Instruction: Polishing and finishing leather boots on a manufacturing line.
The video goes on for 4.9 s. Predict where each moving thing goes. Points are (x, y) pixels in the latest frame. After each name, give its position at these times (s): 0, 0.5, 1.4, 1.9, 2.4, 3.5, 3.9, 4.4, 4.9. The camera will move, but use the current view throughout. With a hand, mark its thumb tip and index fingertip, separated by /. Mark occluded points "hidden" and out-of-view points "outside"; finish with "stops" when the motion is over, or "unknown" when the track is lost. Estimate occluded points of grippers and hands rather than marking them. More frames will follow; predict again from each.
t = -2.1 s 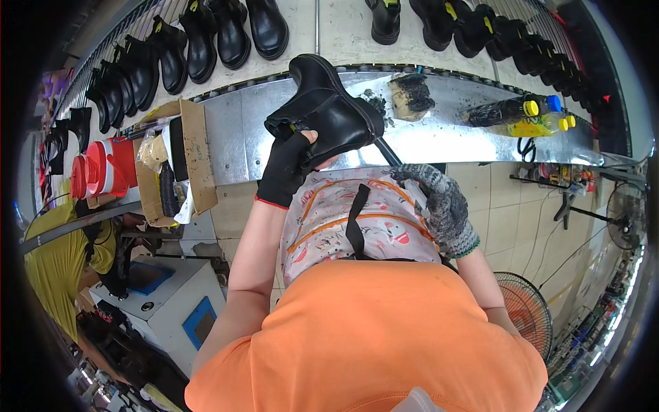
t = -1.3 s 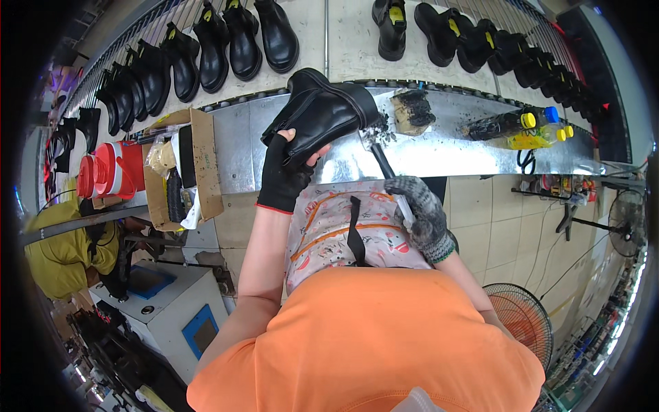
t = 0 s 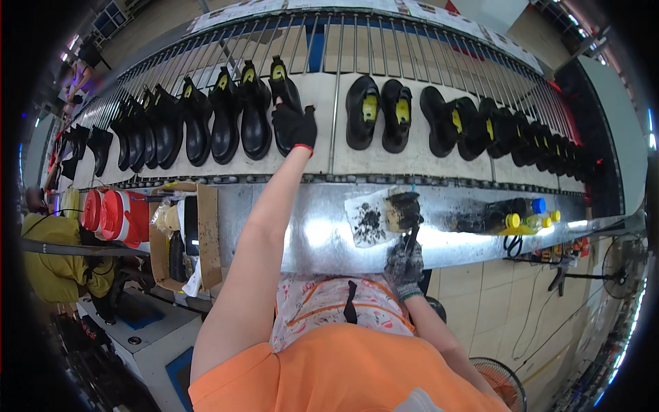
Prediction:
black leather ankle boot: (285, 103) (290, 128) (302, 222) (297, 223) (306, 245) (298, 229) (285, 207) (276, 196) (279, 192)
black and white pen-shaped finishing tool: (410, 245) (409, 244) (413, 237) (401, 249) (400, 248) (357, 249) (340, 242) (346, 247) (353, 248)
left hand: (314, 102)/(283, 96) (298, 122)/(264, 109) (302, 155)/(309, 158) (262, 181)/(288, 187) (250, 263)/(293, 242) (224, 228)/(277, 222) (204, 182)/(248, 191) (204, 150)/(237, 164) (214, 134)/(239, 143)
right hand: (401, 248)/(401, 241) (400, 245)/(400, 242) (406, 250)/(419, 231) (402, 260)/(416, 239) (410, 278)/(409, 243) (375, 285)/(360, 255) (356, 258)/(340, 243) (352, 254)/(343, 245) (384, 229)/(350, 241)

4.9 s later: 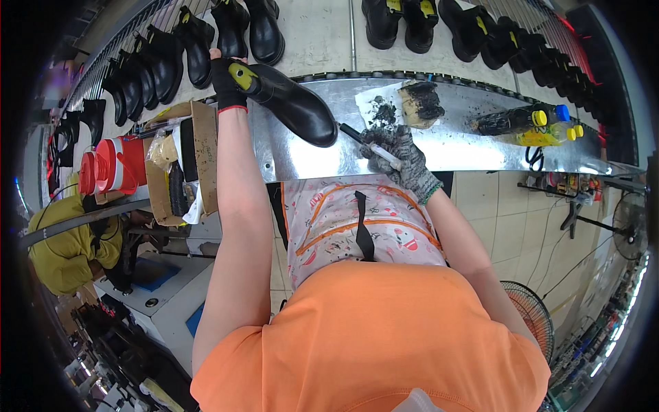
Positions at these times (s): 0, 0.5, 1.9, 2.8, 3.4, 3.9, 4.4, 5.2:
black leather ankle boot: (283, 101) (288, 101) (328, 134) (332, 124) (323, 110) (338, 11) (359, 12) (359, 12)
black leather ankle boot: (265, 29) (265, 29) (265, 29) (265, 29) (265, 29) (265, 29) (279, 8) (281, 53)
black and white pen-shaped finishing tool: (370, 145) (387, 136) (386, 159) (403, 179) (423, 145) (426, 136) (427, 148) (426, 137)
left hand: (207, 53)/(236, 57) (235, 69)/(224, 70) (318, 183)/(312, 160) (329, 158)/(334, 144) (303, 138)/(319, 124) (332, 14)/(332, 15) (302, 3)/(267, 5) (292, 74)/(261, 51)
right hand: (402, 122)/(366, 138) (429, 113)/(387, 124) (402, 152)/(377, 147) (417, 206)/(405, 187) (418, 172)/(428, 148) (431, 139)/(420, 144) (428, 147)/(419, 148) (429, 143)/(421, 142)

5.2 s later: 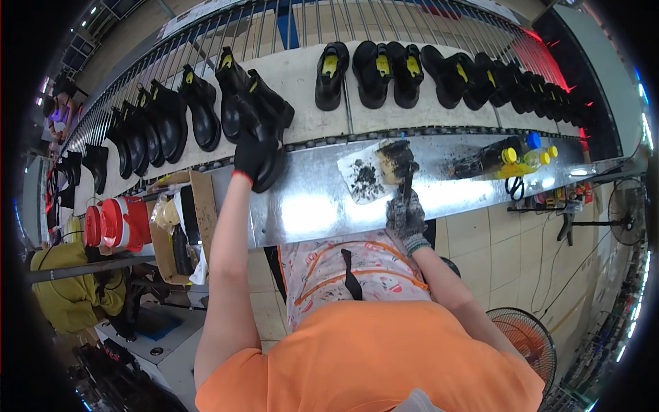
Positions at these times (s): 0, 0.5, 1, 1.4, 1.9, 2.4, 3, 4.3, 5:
black leather ankle boot: (266, 126) (296, 202) (295, 208) (298, 206) (304, 208) (296, 203) (277, 184) (285, 171) (290, 190)
black and white pen-shaped finishing tool: (407, 187) (409, 205) (409, 203) (398, 193) (368, 192) (355, 185) (325, 203) (363, 207) (374, 194)
left hand: (278, 143)/(248, 120) (287, 194)/(282, 178) (269, 123)/(294, 154) (247, 147)/(280, 187) (259, 149)/(290, 189) (246, 141)/(281, 181) (205, 142)/(236, 167) (230, 126)/(246, 128) (256, 175)/(220, 177)
right hand: (410, 193)/(403, 193) (400, 213)/(414, 193) (407, 214)/(415, 199) (405, 216)/(405, 194) (390, 223)/(365, 197) (373, 220)/(357, 194) (340, 217)/(325, 206) (405, 182)/(363, 202) (407, 172)/(371, 184)

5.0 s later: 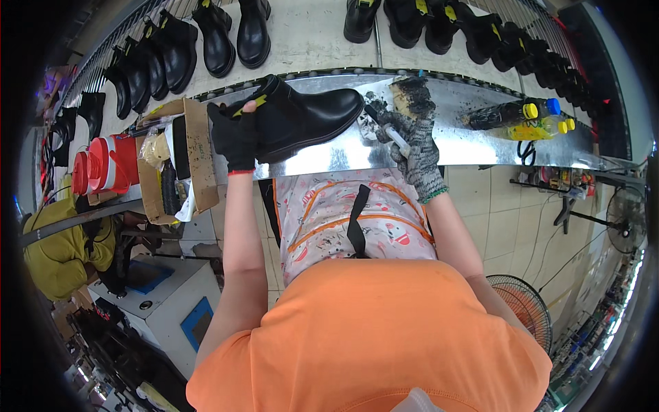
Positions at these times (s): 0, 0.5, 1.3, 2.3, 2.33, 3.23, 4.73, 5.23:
black leather ankle boot: (293, 118) (315, 133) (332, 133) (320, 30) (326, 23) (337, 11) stops
black leather ankle boot: (253, 31) (253, 31) (253, 31) (253, 31) (253, 31) (264, 5) (288, 123) (275, 120)
black and white pen-shaped finishing tool: (387, 129) (383, 135) (398, 176) (415, 131) (418, 133) (413, 143) (411, 136) (419, 134)
left hand: (258, 98)/(218, 102) (295, 154)/(263, 138) (325, 162)/(328, 152) (318, 42)/(317, 38) (321, 30)/(316, 26) (280, 39)/(259, 27) (270, 41)/(294, 65) (246, 59)/(278, 105)
right hand: (425, 109)/(384, 118) (422, 117)/(381, 128) (424, 183)/(399, 173) (418, 142)/(412, 135) (420, 140)/(411, 135) (403, 153)/(404, 148) (408, 148)/(421, 129) (419, 147)/(420, 141)

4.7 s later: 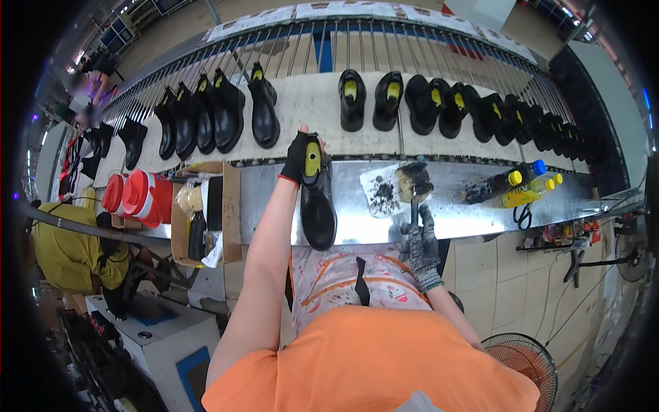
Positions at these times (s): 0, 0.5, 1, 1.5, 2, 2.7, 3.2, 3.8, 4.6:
black leather ankle boot: (316, 198) (322, 194) (333, 193) (333, 194) (316, 189) (302, 185) (300, 182) (309, 178) (317, 201)
black and white pen-shaped finishing tool: (414, 214) (421, 212) (392, 192) (387, 191) (365, 194) (352, 210) (369, 223) (380, 219) (389, 206)
left hand: (301, 124)/(319, 148) (287, 142)/(307, 182) (306, 144)/(322, 189) (305, 142)/(321, 188) (270, 136)/(291, 176) (241, 142)/(265, 169) (241, 138)/(266, 155) (262, 131)/(276, 134) (296, 200)/(265, 192)
right hand: (411, 224)/(422, 207) (420, 223)/(422, 217) (409, 227)/(392, 197) (403, 224)/(385, 197) (388, 219)/(367, 199) (359, 220)/(349, 214) (377, 225)/(365, 223) (418, 199)/(379, 213) (418, 192)/(390, 198)

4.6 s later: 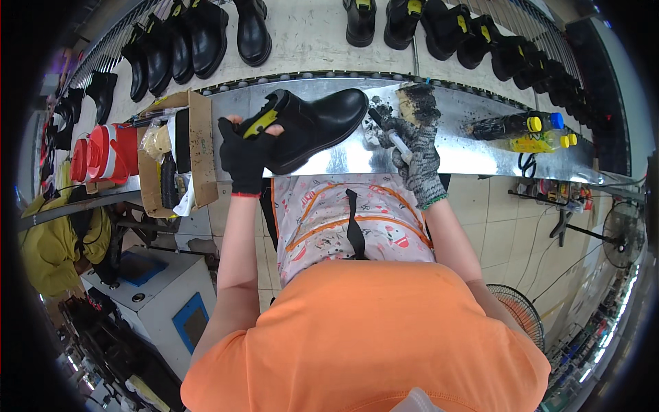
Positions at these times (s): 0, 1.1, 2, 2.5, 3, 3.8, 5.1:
black leather ankle boot: (302, 126) (335, 137) (327, 92) (323, 15) (332, 13) stops
black leather ankle boot: (252, 30) (252, 30) (252, 30) (252, 30) (263, 3) (279, 88) (315, 110)
black and white pen-shaped finishing tool: (389, 132) (396, 183) (437, 154) (422, 141) (418, 148) (415, 139) (415, 130)
left hand: (277, 126)/(240, 120) (330, 173)/(329, 158) (315, 111)/(325, 103) (338, 6)/(313, 0) (280, 40)/(253, 32) (291, 128)/(264, 106) (274, 52)/(296, 102)
right hand: (424, 119)/(390, 123) (405, 189)/(393, 180) (424, 166)/(436, 144) (414, 154)/(414, 144) (410, 160)/(409, 153) (409, 151)/(407, 142) (435, 154)/(432, 131)

